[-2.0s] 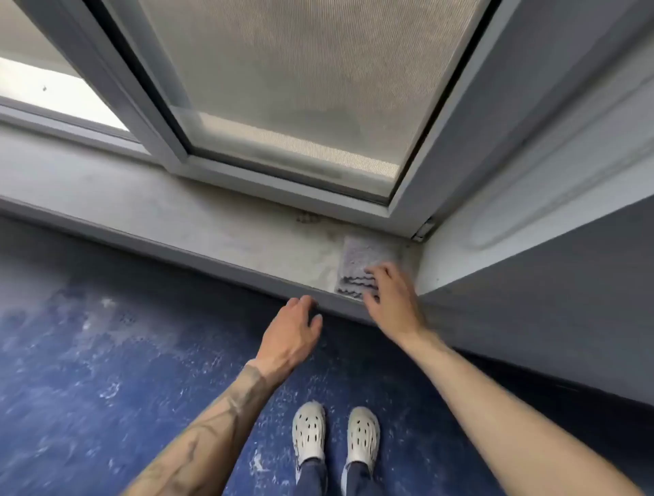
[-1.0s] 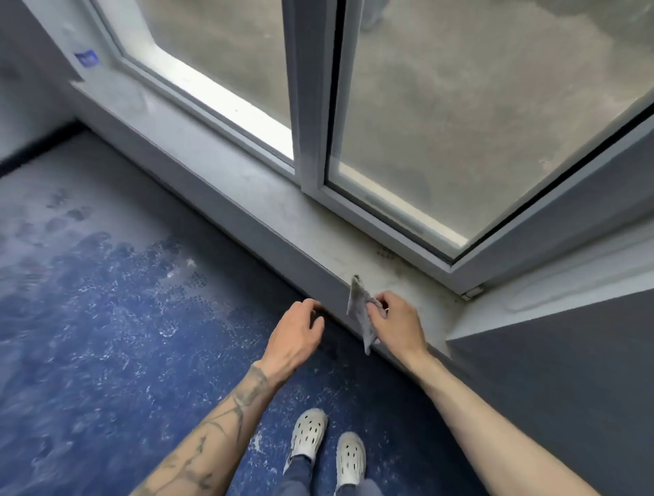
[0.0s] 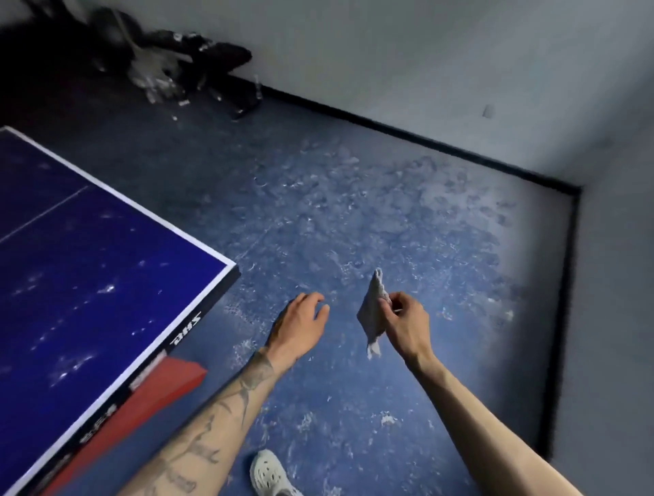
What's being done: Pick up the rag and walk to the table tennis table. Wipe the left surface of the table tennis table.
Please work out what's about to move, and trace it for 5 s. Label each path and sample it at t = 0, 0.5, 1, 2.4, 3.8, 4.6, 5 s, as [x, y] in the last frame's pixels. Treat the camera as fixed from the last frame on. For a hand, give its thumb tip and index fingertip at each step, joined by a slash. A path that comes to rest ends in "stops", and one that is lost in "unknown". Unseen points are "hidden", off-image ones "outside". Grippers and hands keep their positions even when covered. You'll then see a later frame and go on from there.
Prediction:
light gray rag: [373, 312] [198, 259] [130, 216] [109, 210] [89, 204] [104, 206] [109, 214]
left hand: [325, 305]/[320, 300] [137, 279]/[137, 277] [79, 247]/[75, 249] [82, 257]/[70, 254] stops
right hand: [381, 301]/[380, 311] [201, 238]/[205, 251] [129, 195]/[135, 210] [100, 218]/[103, 203] [79, 210]/[79, 198] [96, 211]/[96, 200] [102, 219]/[98, 208]

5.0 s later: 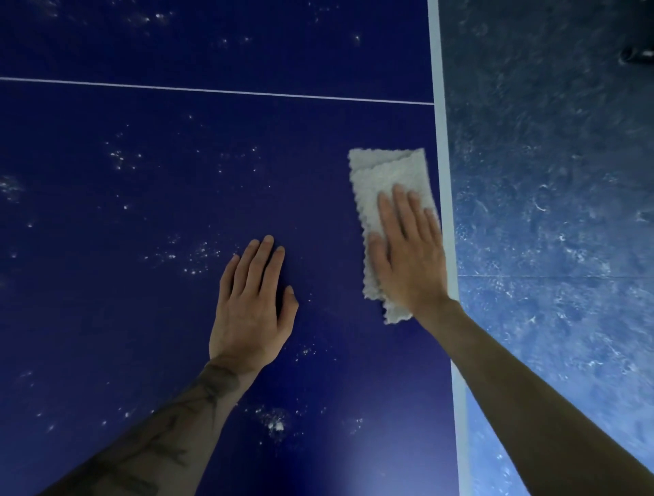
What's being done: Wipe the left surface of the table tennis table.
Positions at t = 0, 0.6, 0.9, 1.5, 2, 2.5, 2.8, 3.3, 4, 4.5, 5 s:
light gray rag: [394, 231] [395, 217] [392, 263] [379, 258] [385, 265] [372, 275] [408, 318] [398, 338] [315, 362] [313, 395] [322, 441]
left hand: [284, 285]/[272, 248] [282, 285]/[269, 248] [273, 288]/[258, 253] [246, 337]/[227, 297] [245, 336]/[226, 296] [245, 337]/[228, 297] [245, 337]/[226, 297] [239, 344]/[224, 303] [233, 402]/[219, 358] [232, 402]/[219, 358] [232, 407]/[219, 364]
right hand: [377, 232]/[389, 193] [374, 217]/[400, 183] [372, 265]/[386, 223] [358, 258]/[383, 221] [360, 263]/[390, 227] [347, 275]/[371, 236] [386, 319]/[406, 280] [376, 338]/[400, 296] [296, 369]/[312, 321] [300, 402]/[313, 353] [313, 452]/[324, 398]

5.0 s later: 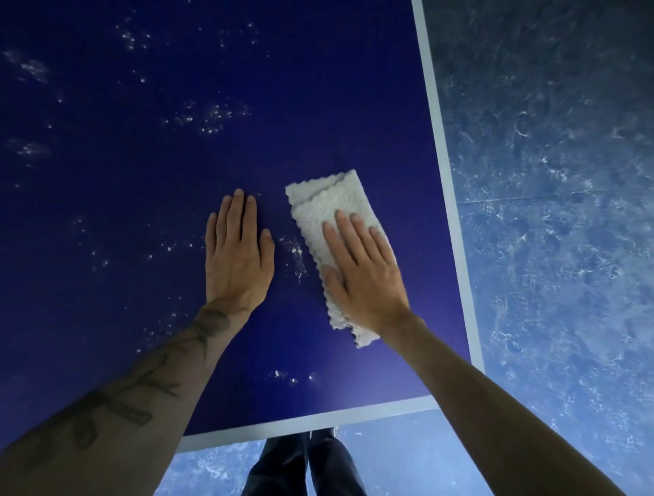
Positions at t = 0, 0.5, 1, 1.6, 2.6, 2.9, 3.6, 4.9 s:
light gray rag: [338, 254] [333, 295] [334, 300] [404, 294] [435, 335] [319, 337] [321, 331] [193, 322]
left hand: [259, 231]/[243, 198] [257, 293]/[241, 257] [254, 292]/[239, 256] [253, 291]/[240, 256] [255, 290]/[240, 255] [215, 309]/[199, 273] [146, 327]/[132, 290] [113, 291]/[108, 253]
right hand: [332, 261]/[336, 220] [325, 304]/[329, 261] [326, 309]/[329, 266] [384, 296]/[397, 257] [414, 338]/[433, 301] [299, 343]/[316, 300] [299, 335]/[325, 297] [180, 329]/[193, 285]

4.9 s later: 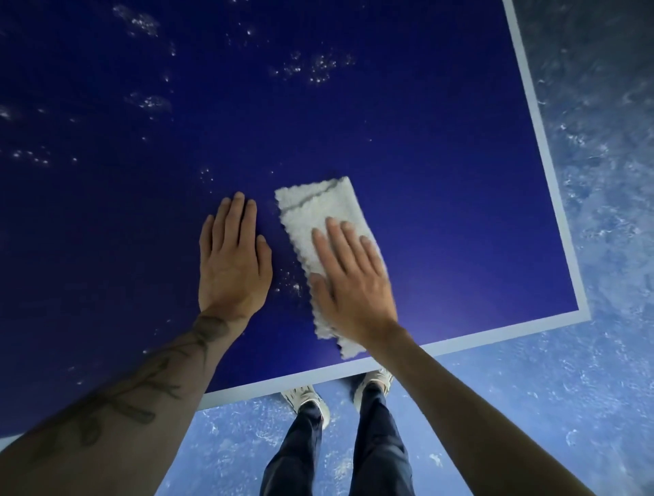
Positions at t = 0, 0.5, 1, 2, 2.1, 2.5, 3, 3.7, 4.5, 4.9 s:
light gray rag: [329, 262] [347, 278] [358, 233] [339, 160] [378, 134] [324, 126] [307, 109] [365, 63] [291, 40] [286, 1]
left hand: [254, 235]/[243, 201] [254, 235]/[243, 203] [254, 235]/[243, 201] [244, 144]/[229, 113] [240, 133]/[224, 103] [237, 128]/[221, 99] [235, 129]/[220, 100] [234, 131]/[219, 99] [215, 87]/[191, 58] [214, 89]/[190, 58]
right hand: [318, 269]/[325, 227] [330, 283]/[341, 242] [342, 236]/[351, 196] [327, 164]/[331, 125] [361, 138]/[373, 102] [315, 130]/[322, 92] [298, 114]/[302, 75] [345, 58]/[370, 30] [283, 43]/[285, 9] outside

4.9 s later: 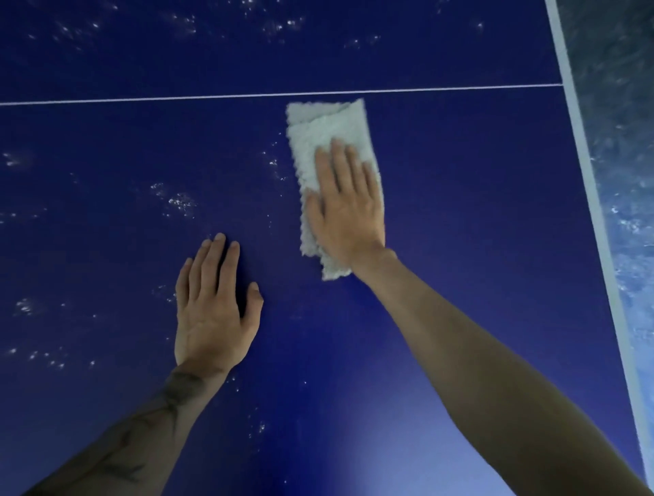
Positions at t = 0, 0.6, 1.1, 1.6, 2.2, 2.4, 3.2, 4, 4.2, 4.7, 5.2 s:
light gray rag: [335, 184] [295, 199] [291, 213] [233, 213] [248, 202] [272, 168] [277, 253] [262, 245] [266, 293] [250, 331] [220, 362]
left hand: [248, 282]/[225, 245] [248, 283]/[226, 245] [244, 283]/[224, 245] [158, 289]/[135, 253] [158, 289]/[133, 253] [159, 290]/[134, 253] [158, 289]/[132, 251] [154, 290]/[131, 253] [153, 290]/[133, 253] [138, 316]/[116, 275] [141, 395]/[127, 352]
right hand: [315, 188]/[330, 147] [284, 211]/[286, 167] [275, 220]/[285, 176] [216, 222]/[222, 176] [232, 211]/[237, 168] [246, 167]/[269, 128] [261, 260]/[269, 216] [236, 247]/[258, 205] [258, 303]/[262, 257] [238, 341]/[244, 292] [212, 373]/[215, 324]

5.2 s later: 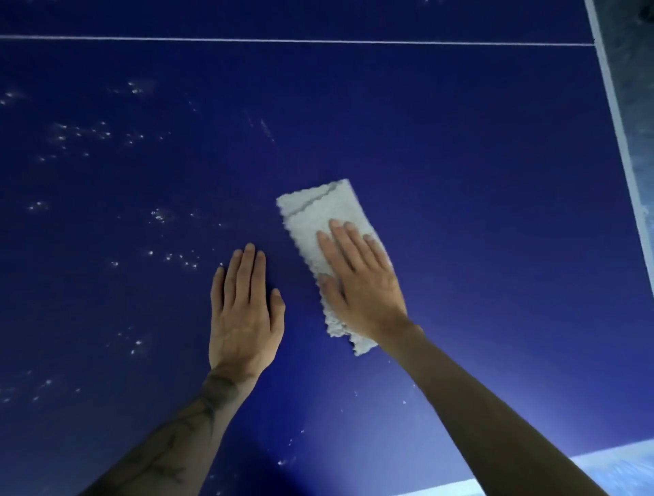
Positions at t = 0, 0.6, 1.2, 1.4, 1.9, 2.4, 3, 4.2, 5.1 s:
light gray rag: [333, 261] [400, 267] [421, 262] [340, 289] [347, 320] [348, 351] [347, 399] [363, 432] [285, 445]
left hand: [268, 289]/[251, 255] [268, 289]/[251, 255] [267, 289]/[252, 254] [269, 290]/[253, 256] [276, 347]/[261, 310] [280, 382]/[266, 342] [278, 383]/[267, 343] [192, 430]/[179, 382] [184, 429]/[177, 384]
right hand: [327, 270]/[328, 229] [383, 270]/[393, 232] [402, 264]/[421, 229] [331, 298]/[338, 256] [335, 328]/[339, 284] [337, 360]/[342, 314] [339, 410]/[341, 366] [338, 438]/[358, 392] [271, 461]/[285, 411]

